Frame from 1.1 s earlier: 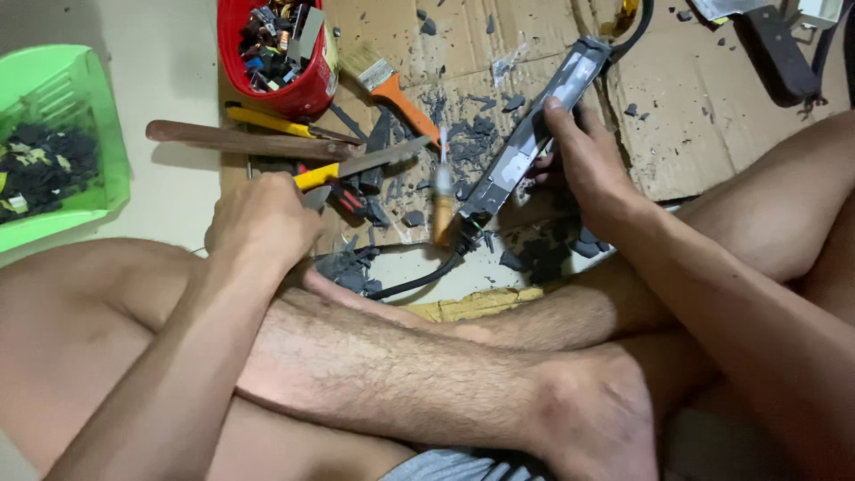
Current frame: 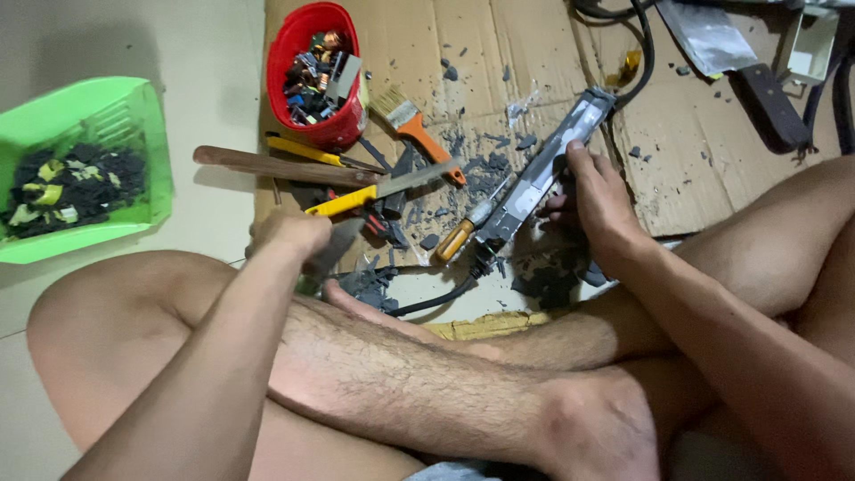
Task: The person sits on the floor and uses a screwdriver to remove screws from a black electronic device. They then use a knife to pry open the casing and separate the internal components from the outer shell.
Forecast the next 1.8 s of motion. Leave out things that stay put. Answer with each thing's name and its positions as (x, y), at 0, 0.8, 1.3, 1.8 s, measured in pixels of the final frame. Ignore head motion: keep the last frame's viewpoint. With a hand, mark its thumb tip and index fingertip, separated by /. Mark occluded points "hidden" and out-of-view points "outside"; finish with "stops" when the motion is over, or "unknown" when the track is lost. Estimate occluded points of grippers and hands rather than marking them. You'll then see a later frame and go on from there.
long black and silver electronic device: (545, 170) (541, 163) (503, 172) (516, 171)
yellow and red screwdriver: hidden (315, 183) (372, 142) (486, 113)
left hand: (339, 242)/(314, 238) (344, 175)/(325, 165) (402, 130)/(400, 164) (530, 107)/(486, 136)
right hand: (571, 141)/(576, 159) (492, 172)/(561, 172) (521, 155)/(501, 169) (547, 205)/(533, 189)

